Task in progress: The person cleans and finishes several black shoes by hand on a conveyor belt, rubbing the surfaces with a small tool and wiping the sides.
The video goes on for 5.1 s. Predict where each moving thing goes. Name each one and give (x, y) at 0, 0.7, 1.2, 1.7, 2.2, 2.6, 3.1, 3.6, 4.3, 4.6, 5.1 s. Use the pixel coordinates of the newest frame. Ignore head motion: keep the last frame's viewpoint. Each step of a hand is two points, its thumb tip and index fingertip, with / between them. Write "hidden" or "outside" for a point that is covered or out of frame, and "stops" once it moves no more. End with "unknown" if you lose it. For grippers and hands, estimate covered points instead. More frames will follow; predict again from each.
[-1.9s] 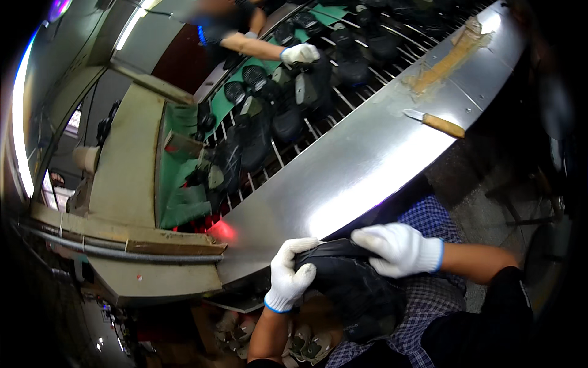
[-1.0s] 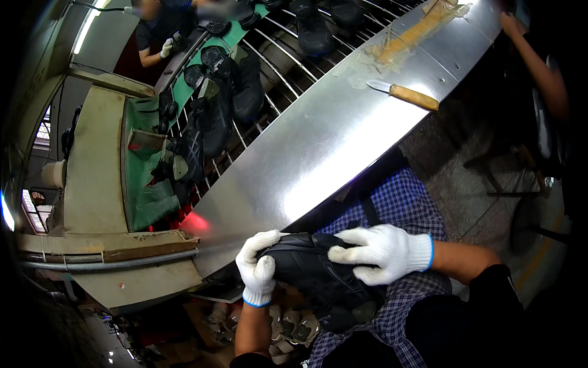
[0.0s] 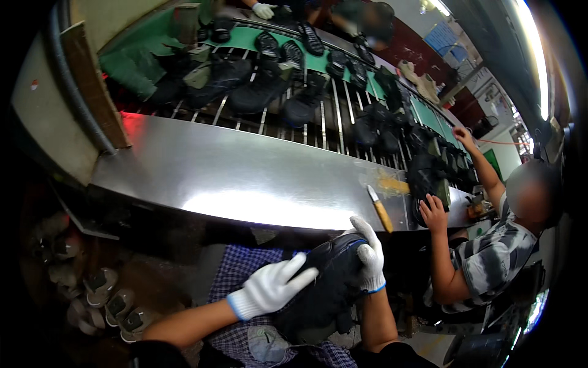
black sneaker with blue heel insert: (326, 287) (317, 289) (320, 287) (316, 292) (320, 291) (317, 278) (305, 282) (298, 284) (296, 275) (293, 273) (340, 225)
left hand: (299, 280)/(307, 262) (341, 234)/(339, 226) (310, 274)/(313, 239) (313, 270)/(332, 241) (294, 293)/(316, 271) (250, 270)/(265, 258) (331, 231)/(325, 249) (292, 318)/(294, 288) (297, 309)/(285, 274) (290, 307)/(281, 240) (327, 278)/(330, 194)
right hand: (361, 248)/(349, 220) (334, 280)/(342, 222) (345, 267)/(340, 235) (347, 284)/(342, 243) (342, 268)/(340, 234) (400, 272)/(397, 260) (341, 279)/(356, 240) (294, 317)/(306, 286) (302, 315)/(312, 273) (298, 312)/(306, 248) (349, 223)/(351, 189)

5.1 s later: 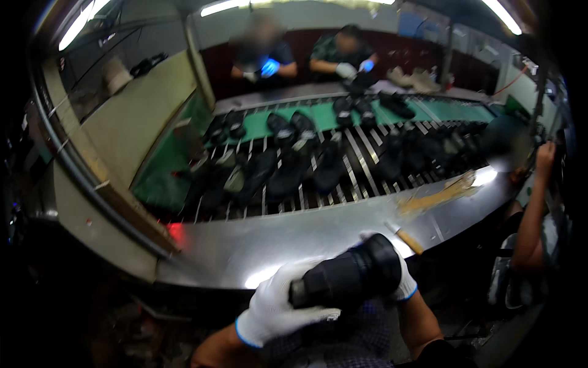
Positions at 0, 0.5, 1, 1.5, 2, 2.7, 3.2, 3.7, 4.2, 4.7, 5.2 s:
black sneaker with blue heel insert: (347, 274) (363, 255) (323, 225) (289, 265) (299, 250) (298, 254) (299, 251) (297, 252) (297, 252) (296, 256) (291, 260)
wooden-handled knife: (405, 238) (393, 237) (378, 236) (362, 234) (286, 276) (288, 289) (308, 277) (291, 265) (285, 271) (283, 293) (315, 258)
left hand: (335, 316)/(318, 261) (383, 288)/(384, 259) (313, 259)/(295, 220) (281, 301)/(255, 291) (280, 287)/(269, 239) (279, 287)/(274, 244) (284, 281)/(273, 237) (286, 276)/(272, 251) (283, 271)/(271, 247) (281, 274)/(272, 246) (275, 272)/(268, 241)
right hand: (364, 267)/(361, 238) (399, 249)/(405, 229) (379, 223)/(380, 211) (365, 242)/(359, 233) (283, 272)/(277, 277) (302, 296)/(304, 291) (309, 290)/(309, 272) (296, 280)/(290, 261) (293, 285)/(285, 265) (293, 295)/(282, 287) (315, 269)/(299, 257)

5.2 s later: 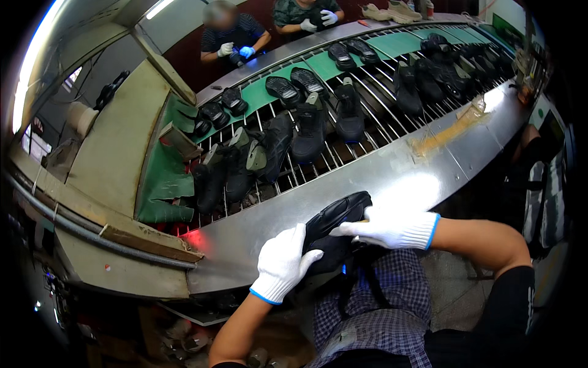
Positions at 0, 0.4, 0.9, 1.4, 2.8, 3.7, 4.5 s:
black sneaker with blue heel insert: (333, 235) (341, 228) (318, 240) (314, 234) (321, 223) (320, 226) (325, 225)
wooden-handled knife: (358, 226) (399, 179) (363, 202) (319, 236) (318, 228) hidden (350, 219)
left hand: (319, 253)/(301, 222) (354, 228)/(338, 191) (287, 276)/(259, 242) (313, 253)/(293, 214) (317, 236)/(300, 214) (328, 235)/(309, 189) (335, 240)/(317, 190)
right hand: (361, 237)/(340, 229) (393, 188)/(397, 165) (359, 213)/(360, 192) (333, 245)/(328, 225) (328, 249)/(313, 227) (326, 243)/(320, 229) (355, 233)/(349, 218)

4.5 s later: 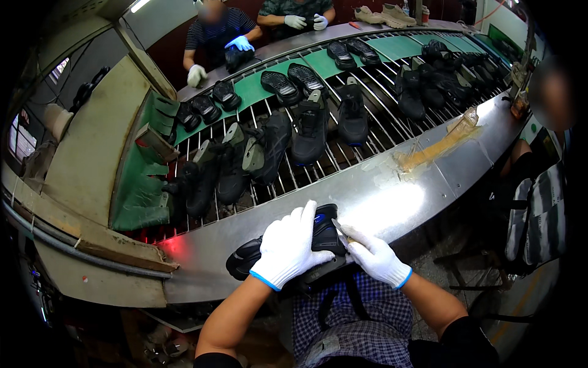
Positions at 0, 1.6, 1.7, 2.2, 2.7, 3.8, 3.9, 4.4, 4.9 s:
black sneaker with blue heel insert: (317, 239) (286, 267) (267, 259) (276, 254) (287, 249) (298, 258) (339, 217) (410, 116) (410, 116)
wooden-handled knife: (345, 236) (313, 211) (322, 216) (379, 197) stops
black rubber sole: (280, 88) (280, 88) (280, 88) (280, 88) (280, 88) (280, 88) (280, 88) (280, 88) (289, 75)
black rubber sole: (306, 81) (306, 81) (306, 81) (306, 81) (306, 81) (306, 81) (306, 81) (306, 81) (315, 70)
left hand: (328, 255)/(310, 203) (323, 260)/(311, 213) (321, 262)/(309, 223) (303, 281)/(301, 268) (316, 285)/(312, 264) (260, 300)/(248, 289) (257, 286)/(247, 275) (277, 140)/(272, 119) (309, 98)/(306, 86)
right hand: (348, 247)/(341, 230) (306, 241)/(321, 205) (320, 232)/(330, 198) (322, 225)/(318, 221) (334, 237)/(343, 222) (328, 249)/(316, 252) (365, 212)/(345, 214) (397, 86)/(405, 74) (324, 88)/(325, 88)

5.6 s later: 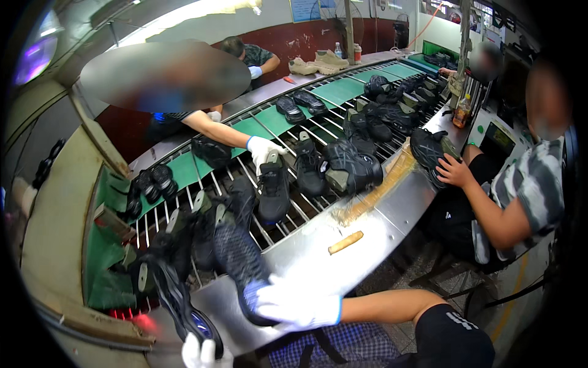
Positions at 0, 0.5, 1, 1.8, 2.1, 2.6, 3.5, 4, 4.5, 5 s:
black shoe upper on a last: (310, 168) (312, 164) (309, 154) (355, 310) (341, 330) (345, 355) outside outside outside outside
black rubber sole: (184, 308) (177, 335) stops
black rubber sole: (243, 271) (238, 308) (230, 308) (223, 308) (237, 302) (296, 347) (282, 335) (259, 361) (269, 358) (263, 363)
left hand: (217, 342)/(208, 332) (259, 356)/(245, 348) (260, 342)/(237, 329) (266, 325)/(258, 316) (207, 269)/(208, 267) (310, 350)/(296, 326) outside/(255, 343) outside/(231, 355) outside/(236, 351) outside/(232, 354)
right hand: (277, 324)/(261, 305) (319, 196)/(317, 185) (321, 154)/(332, 145) (376, 288)/(350, 292) (352, 304)/(329, 312) (351, 330)/(332, 338) (310, 356)/(300, 345) (271, 361)/(257, 351) (302, 367)/(282, 349) outside/(277, 358)

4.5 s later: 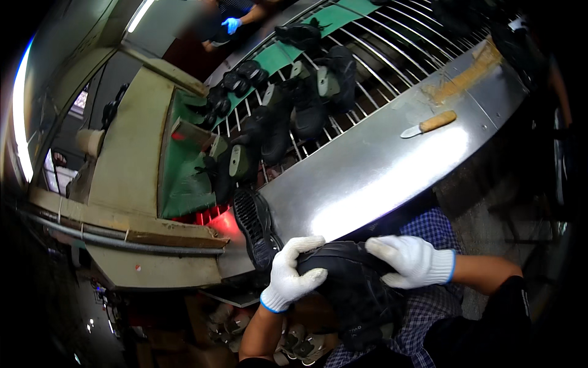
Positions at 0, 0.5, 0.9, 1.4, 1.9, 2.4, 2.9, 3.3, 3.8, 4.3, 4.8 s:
black shoe upper on a last: (354, 294) (355, 302) (357, 292) (437, 259) (405, 281) (408, 276) (406, 282) (418, 265) (376, 252) (388, 265) (380, 254)
black rubber sole: (349, 251) (342, 257) (353, 247) (403, 234) (386, 238) (385, 243) (385, 249) (394, 243) (387, 277) (403, 306) (390, 301)
left hand: (326, 273)/(314, 241) (317, 276)/(309, 246) (311, 249)/(320, 232) (396, 265)/(384, 237) (394, 230)/(387, 210) (395, 260)/(382, 236) (393, 257)/(397, 217) (384, 296)/(384, 266) (334, 218)/(356, 226) (376, 211)/(388, 224) (401, 313)/(388, 287)
right hand: (381, 269)/(366, 239) (378, 281)/(358, 251) (383, 298)/(371, 261) (442, 212)/(432, 162) (413, 240)/(397, 191) (417, 241)/(402, 210) (421, 257)/(407, 216) (437, 213)/(432, 182) (409, 295)/(406, 250) (397, 332)/(406, 318) (394, 324)/(399, 281)

